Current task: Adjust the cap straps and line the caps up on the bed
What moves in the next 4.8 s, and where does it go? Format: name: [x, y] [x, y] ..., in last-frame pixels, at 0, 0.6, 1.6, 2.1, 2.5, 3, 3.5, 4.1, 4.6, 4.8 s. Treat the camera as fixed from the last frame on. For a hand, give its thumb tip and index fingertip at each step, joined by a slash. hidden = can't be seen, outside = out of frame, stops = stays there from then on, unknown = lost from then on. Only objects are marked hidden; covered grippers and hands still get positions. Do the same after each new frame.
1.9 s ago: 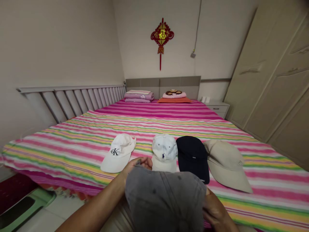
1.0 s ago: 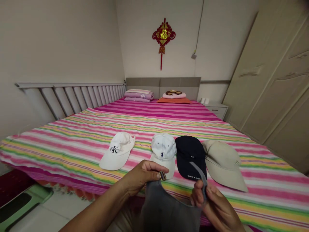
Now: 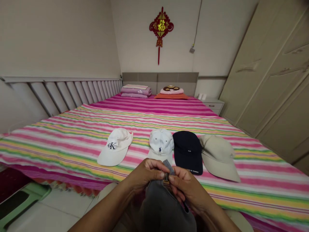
gray 'Always' baseball cap: [164, 208] [160, 199] [157, 198] [161, 198] [162, 199] [166, 200] [166, 201] [165, 201] stops
left hand: [167, 176]/[167, 171] [161, 166]/[159, 159] [160, 166]/[160, 157] [164, 167]/[164, 162] [165, 170]/[164, 164] [165, 169]/[165, 160] [163, 165]/[162, 162] [162, 166]/[163, 159] [163, 169]/[163, 162] [163, 170]/[163, 163]
right hand: [169, 174]/[168, 179] [168, 157]/[167, 165] [165, 161]/[165, 169] [166, 165]/[172, 162] [166, 164]/[173, 164] [168, 166]/[173, 164] [168, 165]/[168, 169] [167, 166]/[169, 172] stops

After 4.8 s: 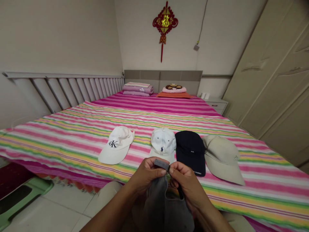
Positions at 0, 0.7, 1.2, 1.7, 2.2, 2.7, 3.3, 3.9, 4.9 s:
gray 'Always' baseball cap: [167, 206] [168, 209] [169, 211] [170, 210] [169, 208] [167, 209] [167, 212] [168, 211] [170, 214]
left hand: [166, 172]/[166, 164] [165, 174]/[166, 168] [170, 178]/[166, 169] [169, 177]/[169, 173] [168, 172]/[166, 171] [168, 173]/[165, 171] [169, 176]/[166, 172] [171, 174]/[168, 173] [176, 178]/[175, 179]
right hand: [169, 167]/[171, 173] [172, 169]/[171, 168] [169, 170]/[169, 173] [173, 165]/[171, 171] [174, 163]/[174, 170] [170, 164]/[171, 163] [171, 169]/[174, 172] [172, 171]/[174, 172] [180, 175]/[183, 181]

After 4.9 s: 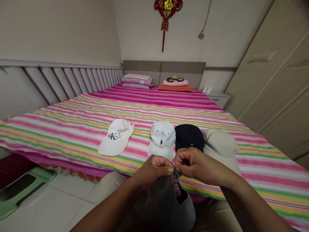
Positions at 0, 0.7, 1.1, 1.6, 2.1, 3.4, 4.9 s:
gray 'Always' baseball cap: [168, 204] [168, 200] [169, 203] [170, 198] [171, 197] [171, 196] [157, 195]
left hand: [175, 169]/[174, 171] [172, 165]/[173, 167] [173, 167]/[174, 167] [171, 161]/[169, 161] [172, 163]/[171, 160] [174, 161]/[172, 161] [157, 150]/[154, 153]
right hand: [180, 167]/[182, 173] [178, 162]/[180, 168] [174, 164]/[182, 167] [177, 160]/[178, 161] [180, 168]/[174, 163] [176, 171]/[172, 168] [171, 158]/[165, 170]

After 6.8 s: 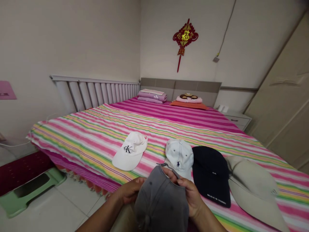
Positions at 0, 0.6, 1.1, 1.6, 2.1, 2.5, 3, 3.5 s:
gray 'Always' baseball cap: [162, 202] [150, 185] [154, 182] [153, 182] [146, 179] [148, 161] [151, 159] [150, 155]
white CK baseball cap: [130, 150] [130, 150] [130, 150] [118, 142] stops
left hand: [151, 188]/[157, 184] [142, 167]/[144, 162] [134, 164]/[135, 170] [115, 157]/[116, 159] [136, 161]/[136, 162] [137, 143]/[142, 141] [145, 138]/[150, 138] [146, 136]/[149, 137]
right hand: [177, 181]/[162, 169] [172, 159]/[159, 159] [167, 165]/[162, 166] [164, 166]/[161, 166] [159, 153]/[153, 156] [160, 138]/[155, 140] [159, 132]/[159, 137] [159, 136]/[160, 138]

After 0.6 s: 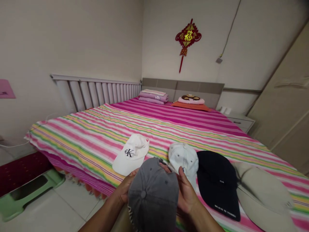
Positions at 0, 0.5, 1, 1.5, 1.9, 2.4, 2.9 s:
gray 'Always' baseball cap: [154, 195] [158, 192] [157, 192] [149, 187] [151, 166] [153, 164] [152, 159]
white CK baseball cap: [131, 153] [131, 153] [119, 145] stops
left hand: [144, 173]/[147, 168] [136, 169]/[136, 175] [116, 161]/[116, 163] [138, 166]/[138, 168] [139, 147]/[144, 145] [147, 141]/[152, 141] [148, 139]/[151, 140]
right hand: [178, 167]/[163, 165] [173, 174]/[167, 175] [170, 175]/[166, 175] [163, 160]/[157, 163] [163, 142]/[159, 144] [162, 135]/[162, 140] [162, 139]/[162, 141]

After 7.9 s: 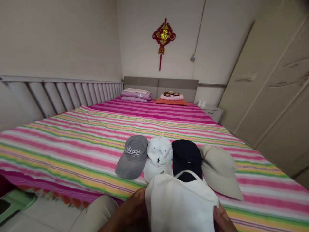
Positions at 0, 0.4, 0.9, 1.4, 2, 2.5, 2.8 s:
white CK baseball cap: [181, 205] [187, 211] [179, 220] [176, 229] outside outside outside
left hand: [147, 198]/[157, 193] [164, 177]/[165, 177] [163, 180]/[163, 177] [169, 189]/[166, 186] [171, 199]/[166, 192] [171, 208]/[171, 192] [168, 200]/[165, 188]

